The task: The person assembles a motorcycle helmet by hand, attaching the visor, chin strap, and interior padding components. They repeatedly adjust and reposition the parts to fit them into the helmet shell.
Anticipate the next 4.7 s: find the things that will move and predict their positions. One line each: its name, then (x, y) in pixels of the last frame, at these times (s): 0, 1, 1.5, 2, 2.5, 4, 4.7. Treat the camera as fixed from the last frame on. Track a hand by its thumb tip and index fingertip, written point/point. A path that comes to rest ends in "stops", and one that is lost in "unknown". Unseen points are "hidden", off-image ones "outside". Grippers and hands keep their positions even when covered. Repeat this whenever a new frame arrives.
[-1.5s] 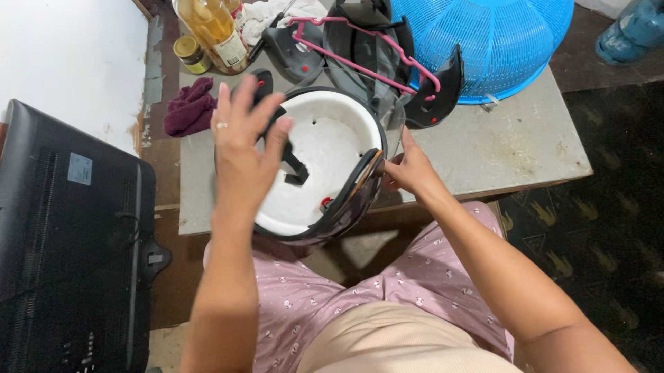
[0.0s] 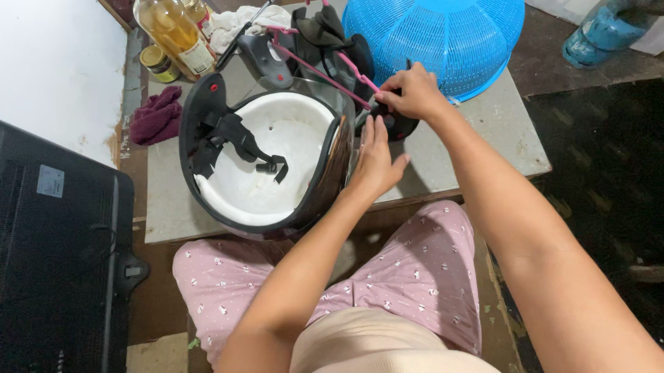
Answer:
black motorcycle helmet with clear visor: (268, 157) (243, 151) stops
gray and black cheek pad: (397, 112) (384, 148) (393, 137) (399, 133) (406, 135) (400, 145) (398, 146)
pink plastic hanger: (327, 57) (328, 76) (331, 73) (343, 76) (353, 80) (351, 72) (349, 69)
left hand: (406, 155)/(378, 114) (380, 118)/(368, 124) (378, 108)/(369, 121) (364, 106)/(379, 112) (393, 112)/(400, 115) (388, 110)/(393, 119) (386, 113)/(388, 119)
right hand: (379, 98)/(383, 95) (386, 105)/(397, 116) (402, 98)/(407, 93) (408, 136)/(421, 101) (385, 168)/(434, 107) (406, 138)/(408, 101) (406, 135)/(407, 105)

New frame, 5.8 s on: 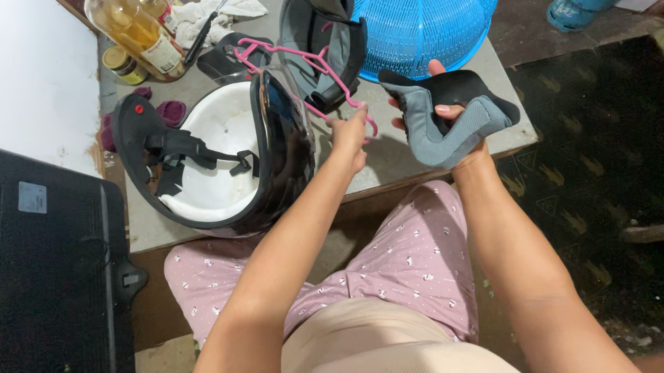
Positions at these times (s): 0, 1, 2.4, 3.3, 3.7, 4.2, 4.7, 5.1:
black motorcycle helmet with clear visor: (216, 153) (216, 153) (251, 160) (266, 176) (278, 170) (275, 165) stops
gray and black cheek pad: (448, 116) (382, 40) (226, 120) (244, 140) (252, 139) (245, 129) (253, 115) (259, 109)
pink plastic hanger: (306, 81) (48, 155) stops
left hand: (364, 103)/(330, 120) (363, 43)/(314, 10) (165, 155)/(157, 129) (192, 139)/(183, 108) (215, 114)/(209, 95) (154, 86)/(211, 85) (204, 88)/(210, 79) (224, 102)/(209, 64)
right hand: (442, 111)/(435, 61) (446, 57)/(409, 36) (267, 113)/(246, 80) (279, 128)/(262, 105) (279, 123)/(263, 101) (264, 118)/(249, 84) (272, 100)/(273, 77) (276, 94)/(273, 72)

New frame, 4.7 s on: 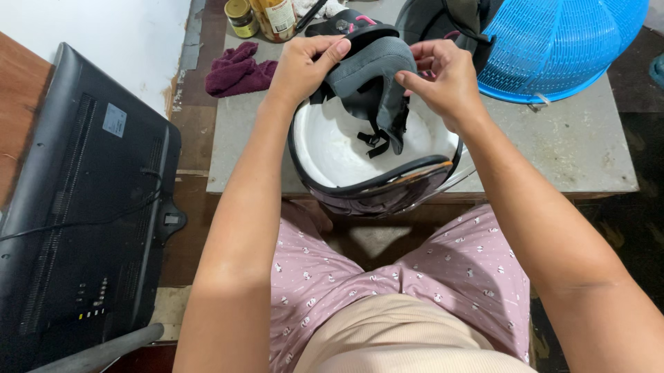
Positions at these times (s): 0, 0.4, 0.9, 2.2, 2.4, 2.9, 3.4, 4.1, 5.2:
black motorcycle helmet with clear visor: (373, 135) (380, 136) (381, 136) (391, 147) (399, 158) (408, 172) (416, 173) stops
gray and black cheek pad: (373, 85) (388, 79) (383, 75) (445, 47) (456, 52) (482, 53) (507, 56) (437, 96) (444, 104)
left hand: (345, 46)/(346, 41) (367, 62)/(362, 25) (365, 82)/(369, 28) (351, 71)/(354, 36) (363, 96)/(360, 64) (386, 91)/(374, 79) (415, 94)/(387, 113) (422, 136)/(414, 160) (410, 123)/(417, 96)
right hand: (399, 75)/(406, 54) (407, 70)/(411, 49) (391, 106)/(407, 66) (484, 70)/(489, 19) (502, 71)/(513, 19) (522, 73)/(517, 40) (553, 73)/(552, 46) (468, 108)/(474, 82) (468, 119)/(475, 97)

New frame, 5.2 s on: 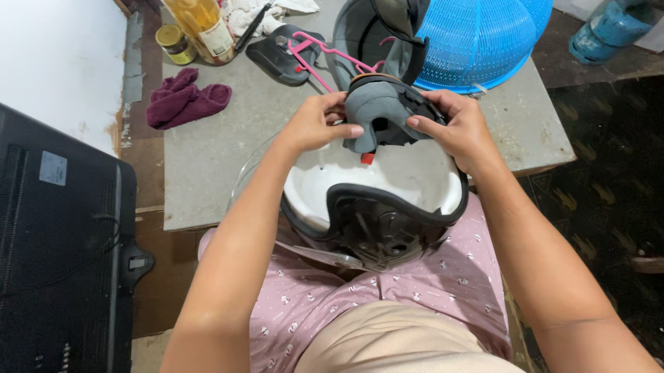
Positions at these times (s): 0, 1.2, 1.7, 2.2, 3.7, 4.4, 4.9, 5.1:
black motorcycle helmet with clear visor: (371, 184) (385, 199) (374, 171) (377, 162) (369, 171) (366, 173) stops
gray and black cheek pad: (386, 112) (382, 121) (371, 96) (384, 111) (368, 181) stops
left hand: (357, 134)/(360, 106) (353, 147)/(354, 106) (344, 112)/(347, 70) (338, 117)/(337, 79) (343, 85)/(339, 64) (343, 89)/(341, 72) (349, 87)/(343, 70) (351, 85)/(347, 68)
right hand: (411, 123)/(414, 100) (411, 118)/(409, 101) (403, 101)/(398, 64) (413, 113)/(409, 85) (379, 82)/(373, 58) (381, 78)/(376, 58) (376, 79)/(378, 61) (379, 79)/(382, 60)

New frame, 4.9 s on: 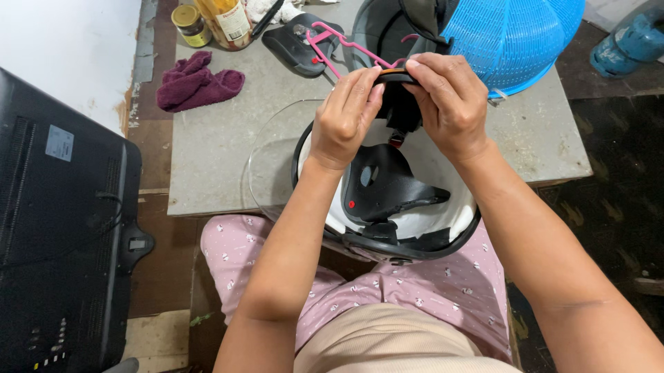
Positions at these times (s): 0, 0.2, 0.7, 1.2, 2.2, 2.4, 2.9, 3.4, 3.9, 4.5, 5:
black motorcycle helmet with clear visor: (384, 176) (384, 174) (385, 173) (384, 171) (385, 180) (387, 177) (390, 165) (386, 159) (384, 159) (383, 157) (386, 163)
left hand: (377, 86)/(374, 68) (379, 84)/(378, 66) (370, 78)/(373, 69) (381, 82)/(379, 62) (368, 83)/(372, 73) (371, 81)/(380, 65) (376, 66)/(388, 49) (359, 69)/(364, 57) (350, 61)/(362, 50) (363, 71)/(364, 55) (365, 77)/(367, 60)
right hand: (406, 80)/(412, 62) (410, 80)/(416, 61) (411, 78)/(416, 63) (414, 76)/(416, 64) (414, 87)/(414, 74) (412, 82)/(418, 71) (418, 64)/(419, 60) (408, 58)/(409, 56) (400, 60)/(402, 55) (405, 58)/(405, 54) (409, 91)/(415, 58)

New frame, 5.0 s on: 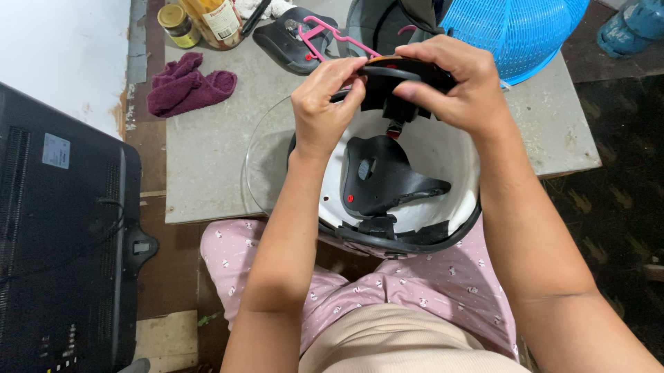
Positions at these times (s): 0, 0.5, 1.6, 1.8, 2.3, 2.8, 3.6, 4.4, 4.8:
black motorcycle helmet with clear visor: (384, 164) (384, 166) (395, 158) (396, 156) (391, 163) (386, 170) (388, 171) (391, 167) (391, 165)
left hand: (358, 76)/(359, 58) (364, 81)/(358, 48) (401, 87)/(406, 71) (396, 109)/(399, 92) (387, 169)/(383, 143) (386, 174)/(384, 154) (412, 171)/(402, 154) (419, 147)/(401, 135) (427, 141)/(419, 114)
right hand: (404, 88)/(409, 53) (447, 105)/(442, 77) (458, 100)/(466, 89) (449, 113)/(458, 101) (429, 158)/(450, 146) (417, 179)/(433, 160) (423, 171)/(440, 152) (436, 149)/(449, 138) (439, 143)/(451, 132)

